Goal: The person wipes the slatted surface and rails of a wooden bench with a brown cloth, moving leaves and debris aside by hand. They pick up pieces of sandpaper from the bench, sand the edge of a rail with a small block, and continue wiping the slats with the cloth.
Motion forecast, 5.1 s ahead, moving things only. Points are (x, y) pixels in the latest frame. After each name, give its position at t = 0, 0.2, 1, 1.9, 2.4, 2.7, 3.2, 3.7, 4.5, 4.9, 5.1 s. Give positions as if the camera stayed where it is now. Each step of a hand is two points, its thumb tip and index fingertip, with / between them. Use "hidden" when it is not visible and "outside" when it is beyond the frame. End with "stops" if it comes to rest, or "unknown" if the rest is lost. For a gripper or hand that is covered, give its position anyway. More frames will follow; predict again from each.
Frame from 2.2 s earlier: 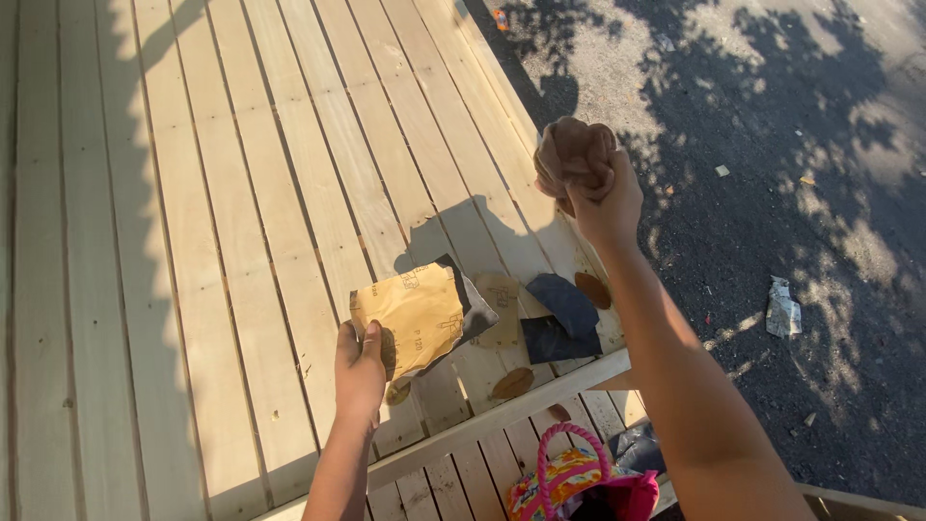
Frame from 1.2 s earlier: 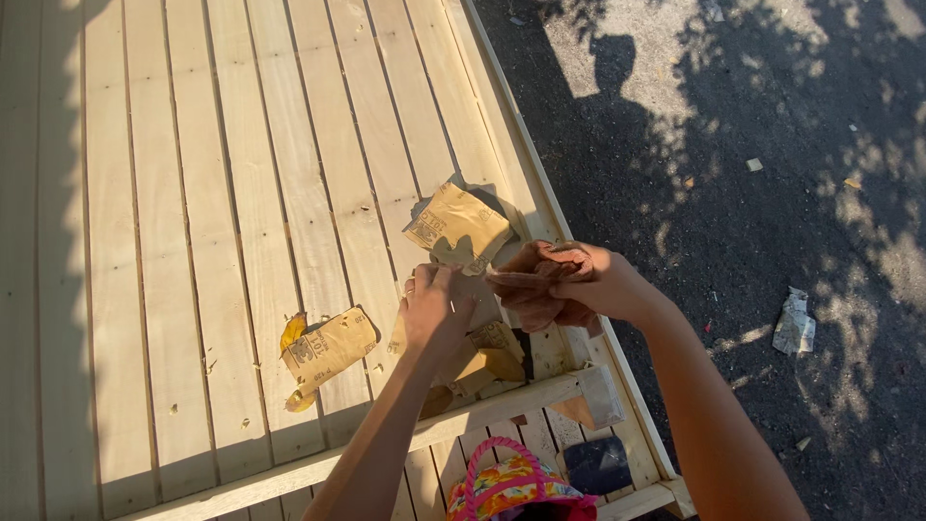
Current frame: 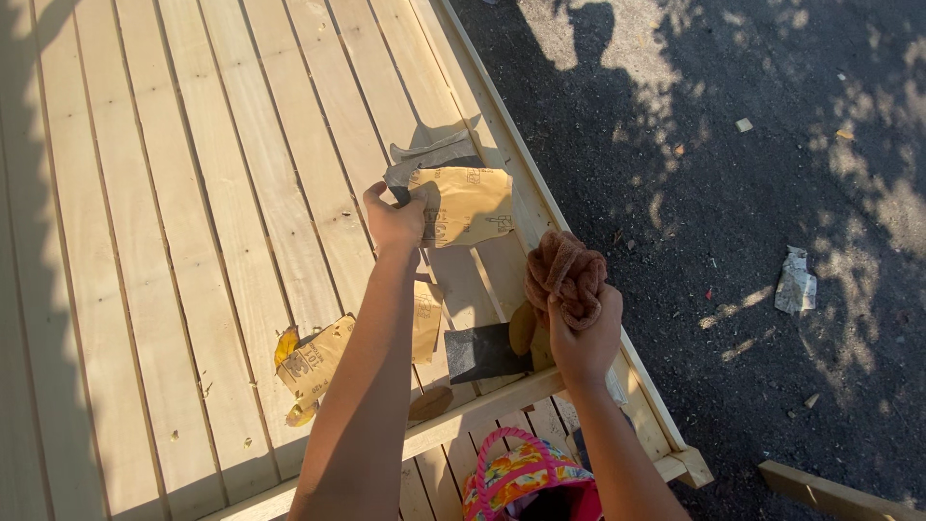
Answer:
brown cloth: (566, 278) (566, 278) (564, 277) (584, 275) (575, 268) (569, 265) (496, 278) (531, 275) (558, 277) (582, 274) (579, 276)
large tan sandpaper sheet: (463, 205) (432, 184) (421, 172) (421, 172) (421, 172) (421, 172) (421, 172) (421, 172) hidden hidden hidden
dark rectangular sandpaper piece with tan back: (485, 352) (485, 352) (449, 219) (423, 220) stops
tan sandpaper piece with bold print: (317, 359) (317, 359) (317, 359) (317, 359) (317, 359) (317, 359) (341, 338) (441, 306) (426, 172) stops
small tan sandpaper piece: (425, 321) (425, 321) (425, 321) (425, 321) (425, 321) (425, 321) (425, 321) (427, 287) hidden hidden hidden
gray irregular sandpaper piece: (427, 153) (405, 123) stops
left hand: (428, 191)/(380, 183) (441, 218)/(387, 186) (442, 232)/(422, 207) (492, 358)/(501, 326) (463, 381)/(472, 372) (366, 507)/(376, 451) (336, 349)/(310, 316) (428, 314)/(424, 298) (477, 378)/(469, 318) (438, 365)/(441, 349) (510, 308)/(505, 272)
right hand: (553, 295)/(582, 286) (554, 294)/(582, 289) (551, 294)/(581, 288) (579, 291)/(603, 287) (569, 283)/(591, 281) (560, 279)/(584, 272) (493, 295)/(515, 284) (528, 297)/(551, 282) (552, 298)/(581, 288) (580, 295)/(603, 283) (580, 298)/(603, 285)

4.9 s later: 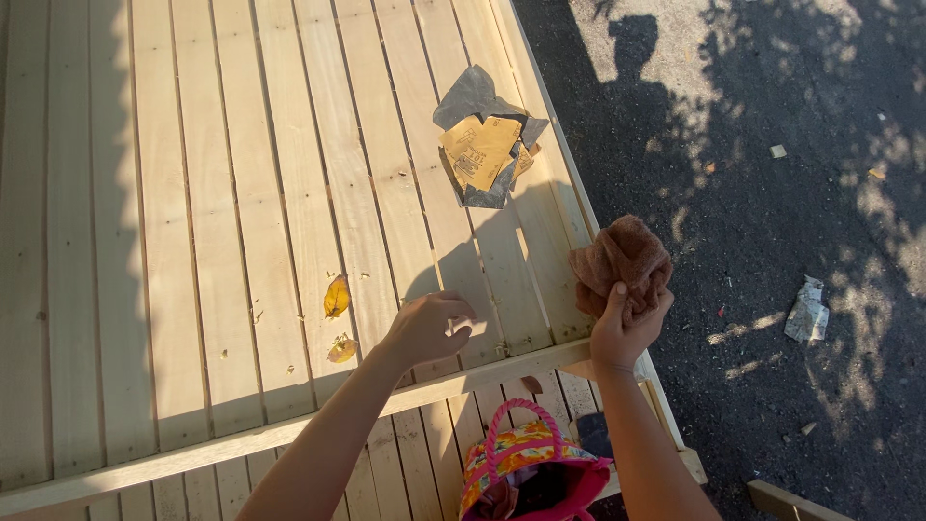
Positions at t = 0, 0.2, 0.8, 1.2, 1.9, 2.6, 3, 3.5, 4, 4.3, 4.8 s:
brown cloth: (621, 265) (617, 266) (624, 271) (646, 272) (642, 273) (630, 272) (625, 271) (590, 275) (589, 273) (587, 275) (551, 282)
left hand: (468, 336)/(472, 321) (543, 291)/(542, 257) (468, 333)/(482, 338) (589, 340)/(593, 332) (575, 331)/(591, 324) (543, 354)/(561, 349) (541, 350)/(548, 325) (498, 331)/(498, 329) (505, 326)/(503, 305) (486, 315)/(492, 298) (487, 341)/(501, 325)
right hand: (617, 284)/(638, 277) (617, 286)/(637, 279) (640, 293)/(656, 279) (673, 297)/(689, 277) (669, 297)/(686, 276) (649, 295)/(659, 277) (638, 292)/(650, 278) (600, 290)/(620, 280) (596, 285)/(616, 278) (592, 286)/(612, 280) (551, 307)/(576, 281)

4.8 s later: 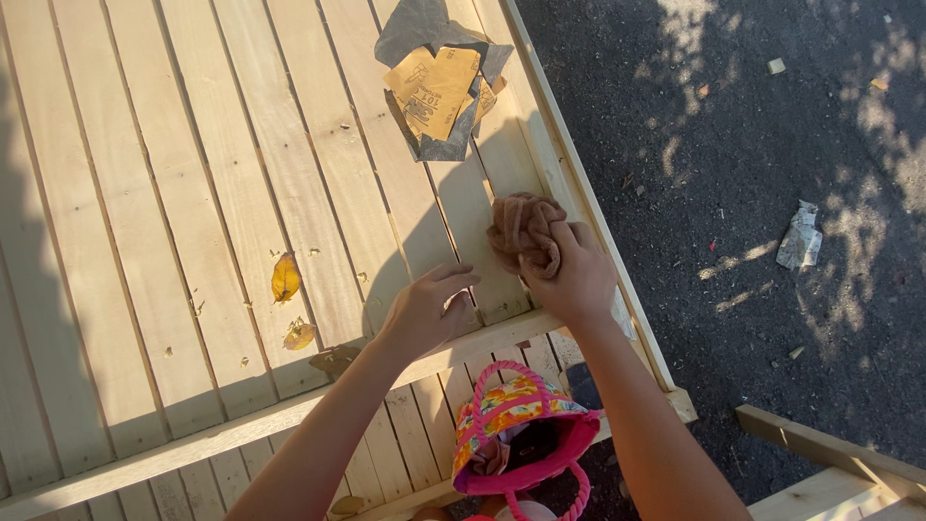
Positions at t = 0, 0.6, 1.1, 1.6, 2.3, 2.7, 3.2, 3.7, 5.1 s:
brown cloth: (524, 233) (522, 245) (362, 186) (303, 283) (312, 326) (327, 284) (331, 297) (417, 284) (381, 278)
large yellow leaf: (285, 278) (285, 278) (285, 278) (291, 350) (332, 348) (354, 347) stops
small yellow-brown leaf: (298, 336) (298, 336) (298, 336) (261, 343) hidden hidden hidden hidden (295, 443)
brown oval leaf: (334, 359) (334, 359) (334, 359) (334, 359) hidden hidden hidden hidden (318, 451)
left hand: (459, 303)/(473, 284) (304, 347)/(247, 335) (246, 285)/(200, 268) (238, 318)/(180, 301) (143, 394)/(150, 375) (333, 336)/(327, 299) (254, 343)/(253, 316) (375, 338)/(365, 313) (288, 396)/(309, 375)
right hand: (524, 261)/(550, 230) (527, 269)/(539, 225) (379, 205)/(380, 157) (336, 307)/(314, 259) (347, 318)/(320, 302) (368, 309)/(337, 277) (357, 310)/(341, 284) (443, 302)/(443, 257) (393, 307)/(387, 268)

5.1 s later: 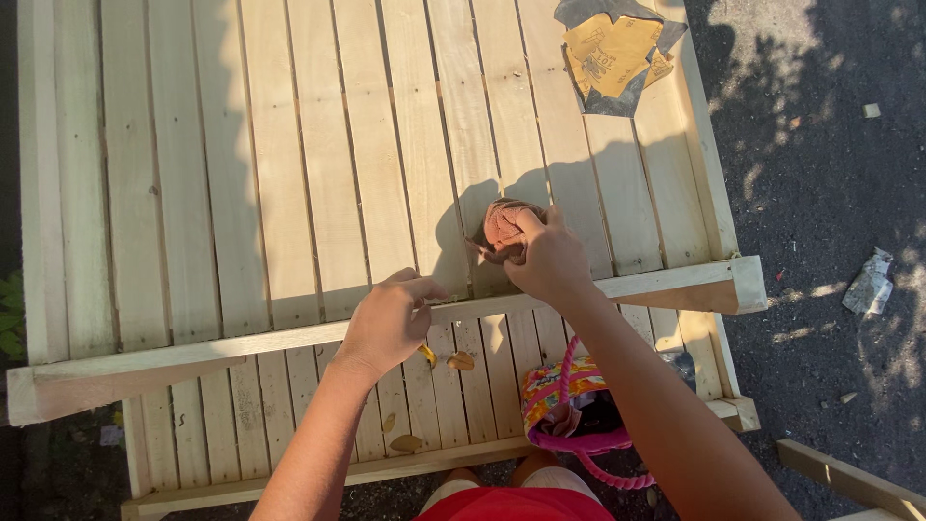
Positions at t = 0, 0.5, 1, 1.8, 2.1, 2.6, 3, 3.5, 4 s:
brown cloth: (506, 230) (496, 248) (542, 227) (546, 223) (521, 227) (479, 262) (486, 243) (469, 263) (527, 226)
large yellow leaf: (490, 281) (490, 281) (490, 281) (460, 351) (452, 370) (467, 419) stops
left hand: (420, 315)/(439, 302) (463, 295)/(463, 290) (467, 295)/(490, 271) (468, 281)/(480, 279) (440, 354)/(450, 332) (389, 289)/(388, 276) (451, 295)/(454, 300) (434, 316)/(438, 316) (459, 301)/(459, 297)
right hand: (512, 259)/(515, 221) (514, 268)/(523, 224) (547, 257)/(571, 233) (550, 253)/(573, 229) (517, 259)/(542, 233) (506, 264)/(490, 239) (503, 264)/(506, 233) (495, 271)/(489, 244) (532, 254)/(556, 232)

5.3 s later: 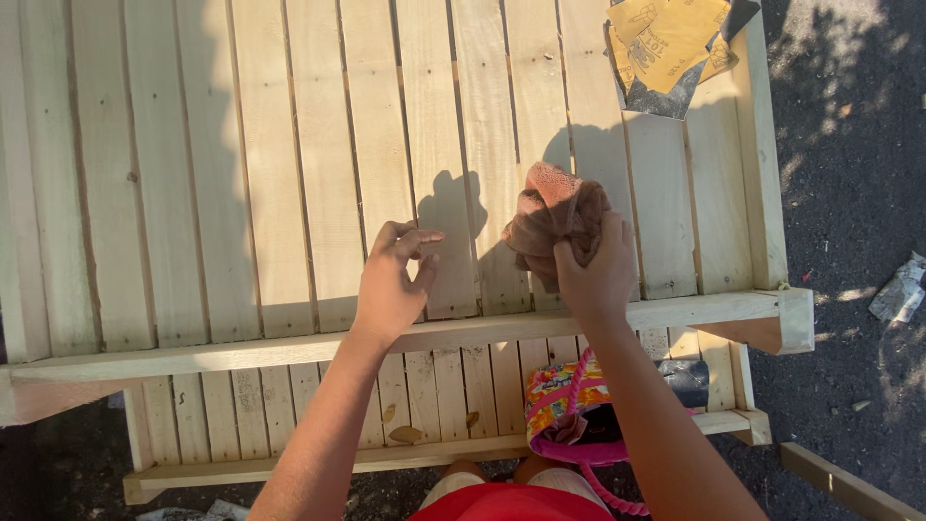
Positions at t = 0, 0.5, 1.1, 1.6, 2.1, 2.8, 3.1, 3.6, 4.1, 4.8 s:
brown cloth: (557, 221) (463, 289) (401, 271) (454, 290) (556, 193) (782, 139) (505, 200) (681, 163) (696, 205) (678, 212)
left hand: (434, 260)/(442, 239) (341, 288)/(334, 262) (339, 290)/(325, 260) (349, 282)/(342, 262) (357, 281)/(349, 261) (364, 277)/(355, 266) (361, 278)/(353, 267) (363, 287)/(350, 265) (599, 211)/(564, 152) (518, 122)/(512, 102)
right hand: (557, 245)/(586, 220) (505, 295)/(494, 276) (437, 290)/(428, 264) (473, 284)/(460, 266) (582, 214)/(575, 178) (764, 163)/(805, 136) (541, 222)/(539, 192) (702, 185)/(704, 150) (687, 234)/(726, 221) (665, 243)/(700, 227)

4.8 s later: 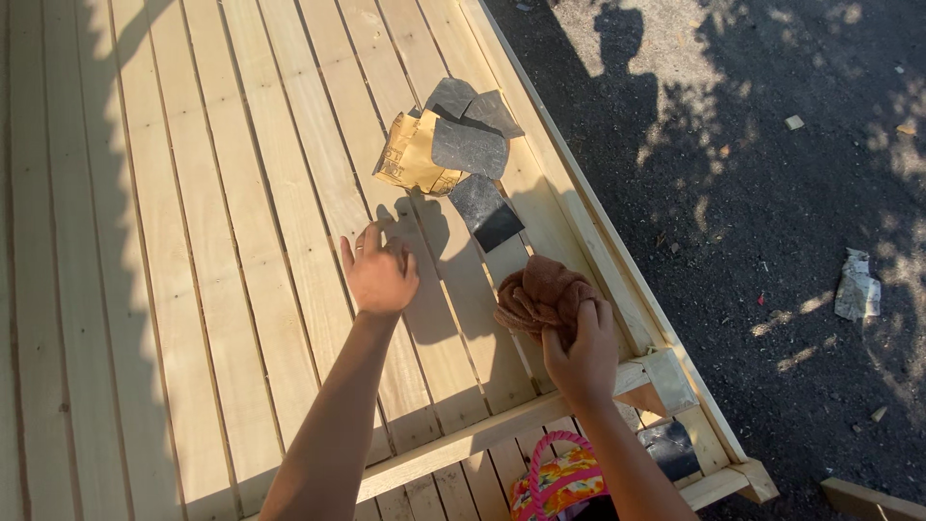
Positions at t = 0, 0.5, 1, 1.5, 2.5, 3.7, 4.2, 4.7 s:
brown cloth: (548, 297) (564, 290) (559, 284) (521, 282) stops
dark rectangular sandpaper piece with tan back: (486, 211) (486, 211) (432, 281) (372, 353) (388, 406) (405, 394) (396, 380) (374, 357)
left hand: (408, 254)/(400, 240) (484, 247)/(457, 204) (387, 282)/(392, 281) (344, 375)/(342, 373) (380, 417)/(376, 406) (347, 411)/(339, 411) (349, 408)/(341, 404) (368, 374)/(378, 373)
right hand: (550, 325)/(574, 303) (567, 323)/(595, 302) (552, 310)/(586, 289) (403, 348)/(415, 294) (391, 425)/(394, 403) (403, 414)/(400, 382) (393, 387)/(389, 364) (379, 390)/(374, 356)

